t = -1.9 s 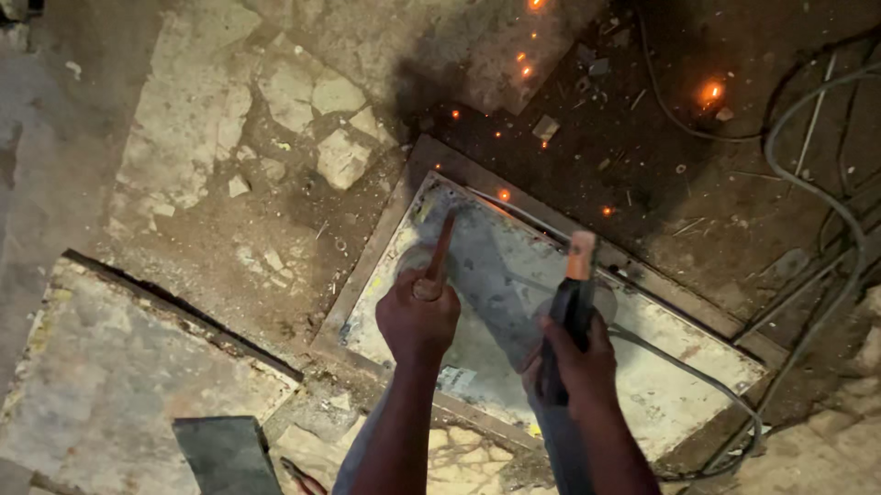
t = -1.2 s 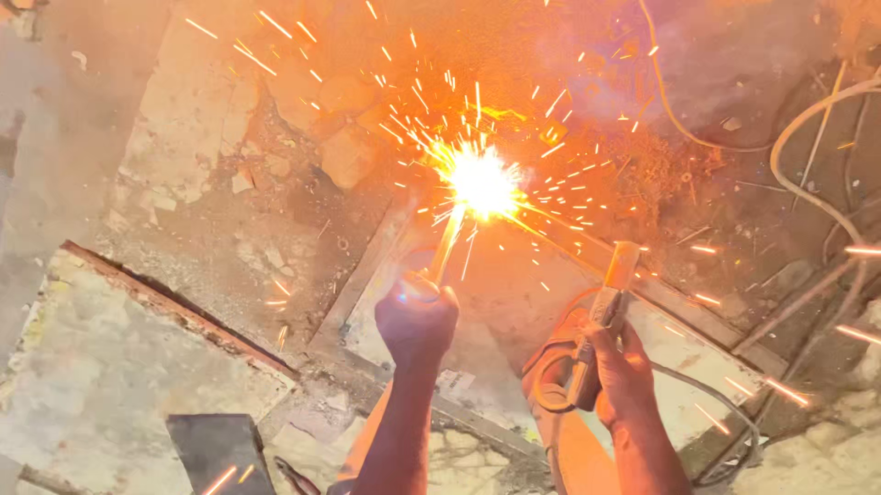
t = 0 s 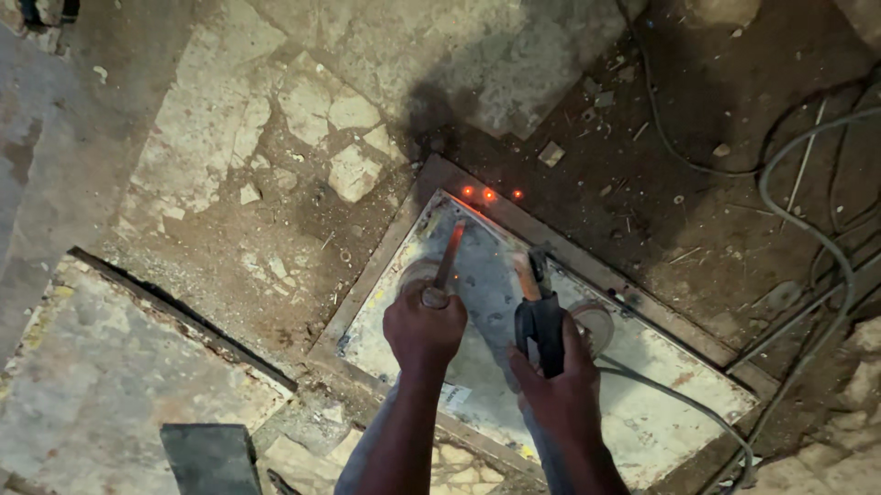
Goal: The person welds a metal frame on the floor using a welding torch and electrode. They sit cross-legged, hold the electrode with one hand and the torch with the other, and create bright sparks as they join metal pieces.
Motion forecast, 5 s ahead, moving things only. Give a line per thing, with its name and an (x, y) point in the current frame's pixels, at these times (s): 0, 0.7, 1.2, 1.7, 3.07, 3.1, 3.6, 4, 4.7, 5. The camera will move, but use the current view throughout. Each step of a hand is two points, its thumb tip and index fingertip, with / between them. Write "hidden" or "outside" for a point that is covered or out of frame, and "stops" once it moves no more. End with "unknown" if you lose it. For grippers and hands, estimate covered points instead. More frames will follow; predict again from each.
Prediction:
black welding electrode holder: (538, 313) (541, 314) (531, 311) (531, 305) (527, 296) (527, 295) (524, 291) (527, 293) (538, 299) (548, 299)
left hand: (448, 298)/(431, 288) (454, 297)/(432, 282) (440, 286)/(434, 282) (446, 288)/(435, 277) (440, 283)/(434, 278) (439, 280)/(434, 277) (435, 280)/(432, 291) (440, 284)/(441, 296) (457, 289)/(437, 281) (457, 291)/(443, 284)
right hand: (511, 352)/(548, 313) (512, 350)/(552, 310) (508, 351)/(549, 309) (503, 347)/(536, 309) (501, 334)/(531, 296) (500, 336)/(524, 298) (495, 328)/(531, 293) (497, 329)/(526, 302) (510, 335)/(538, 309) (519, 335)/(549, 296)

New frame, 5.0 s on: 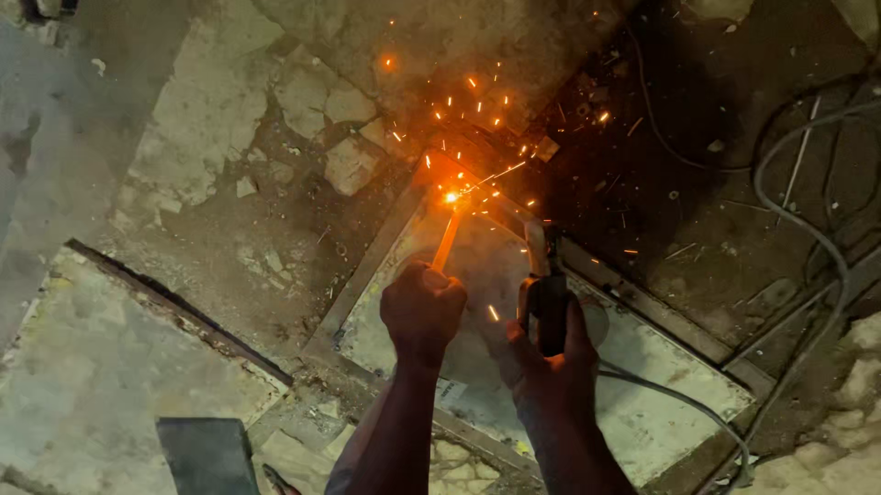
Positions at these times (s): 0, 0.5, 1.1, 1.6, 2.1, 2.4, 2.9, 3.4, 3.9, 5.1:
black welding electrode holder: (545, 293) (543, 301) (535, 288) (565, 294) (556, 300) (564, 311) (621, 369) (683, 417) (711, 447) (465, 328)
flat metal chisel: (446, 242) (449, 253) (439, 248) (423, 253) (433, 280) (435, 285) (474, 320) (490, 310) (470, 332) hidden
left hand: (450, 283)/(435, 276) (463, 290)/(456, 297) (449, 288)/(437, 294) (452, 297)/(419, 274) (467, 325)/(452, 324) (469, 322)/(437, 308) (503, 370)/(478, 356) (504, 363)/(483, 334) (472, 388)/(452, 369) (387, 320)/(378, 310)
right hand: (513, 330)/(547, 290) (510, 335)/(537, 299) (507, 327)/(540, 288) (530, 333)/(567, 294) (524, 351)/(564, 304) (527, 359)/(570, 316) (572, 410)/(627, 377) (639, 448)/(690, 432) (657, 475)/(697, 451) (440, 352)/(469, 333)

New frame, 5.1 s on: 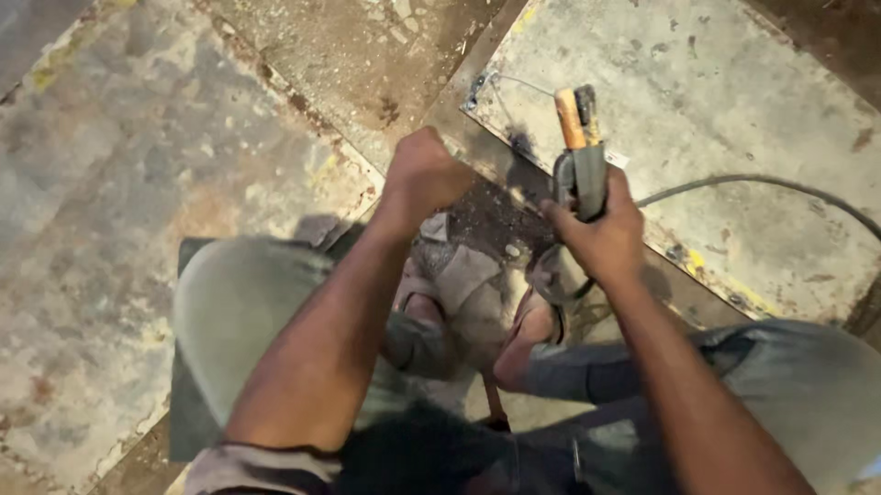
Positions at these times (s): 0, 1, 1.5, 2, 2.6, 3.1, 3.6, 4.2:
black welding electrode holder: (584, 162) (537, 262) (522, 239) (526, 242) (529, 238) (530, 241) (530, 248) (527, 241)
flat metal chisel: hidden (458, 226) (459, 225) (457, 244) (460, 253) stops
left hand: (462, 179)/(448, 170) (505, 284)/(487, 278) (499, 254)/(493, 251) (569, 285)/(519, 272) (565, 297)/(513, 282) (568, 293)/(515, 281) (568, 293)/(522, 283) (565, 286)/(511, 273)
right hand: (544, 206)/(585, 177) (510, 301)/(553, 262) (503, 279)/(539, 248) (511, 282)/(534, 257) (520, 278)/(527, 261) (515, 286)/(538, 257) (517, 286)/(529, 272) (515, 283)/(528, 261)

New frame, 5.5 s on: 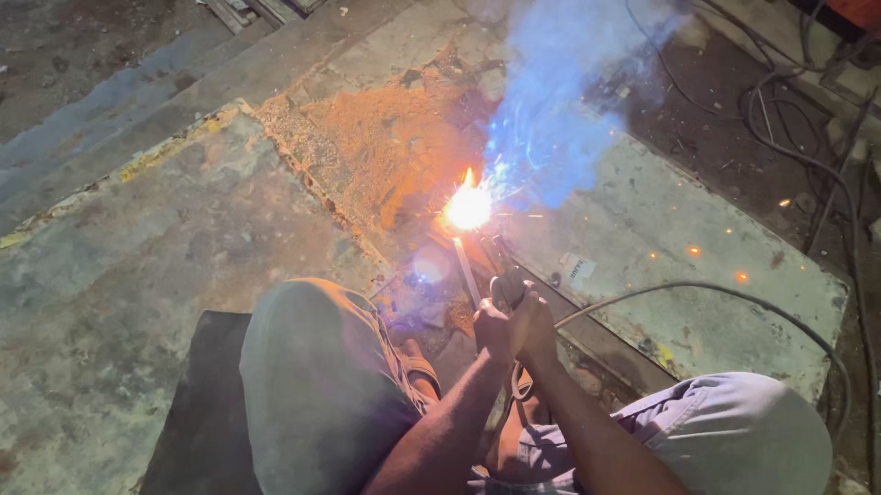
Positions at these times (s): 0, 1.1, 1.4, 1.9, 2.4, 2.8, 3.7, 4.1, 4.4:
right hand: (498, 304)/(506, 298) (508, 298)/(516, 293) (522, 293)/(516, 295) (507, 302)/(510, 292) (500, 303)/(514, 296) (503, 304)/(513, 297) (494, 310)/(520, 292) (507, 308)/(515, 300) (508, 307)/(508, 296)

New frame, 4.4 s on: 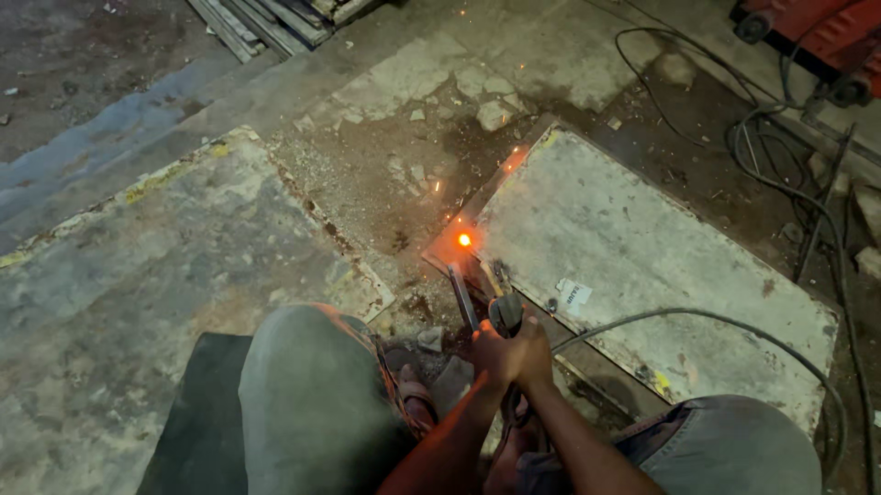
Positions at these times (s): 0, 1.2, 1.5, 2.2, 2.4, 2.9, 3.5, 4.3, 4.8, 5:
right hand: (502, 329)/(502, 318) (504, 322)/(501, 314) (499, 332)/(509, 316) (500, 327)/(500, 309) (503, 328)/(500, 314) (504, 330)/(499, 323) (490, 333)/(502, 319) (496, 335)/(513, 317) (491, 340)/(521, 301) (489, 337)/(515, 313)

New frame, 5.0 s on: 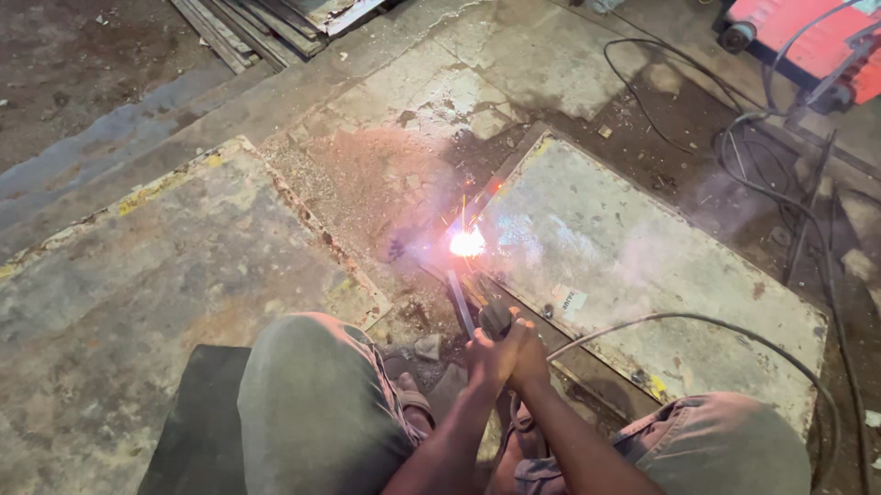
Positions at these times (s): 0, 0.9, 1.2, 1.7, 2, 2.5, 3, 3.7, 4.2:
left hand: (522, 322)/(491, 333) (519, 320)/(492, 331) (518, 318)/(483, 331) (517, 322)/(482, 329) (515, 325)/(484, 334) (511, 318)/(490, 321) (510, 317)/(468, 320) (510, 317)/(488, 324) (510, 317)/(497, 314)

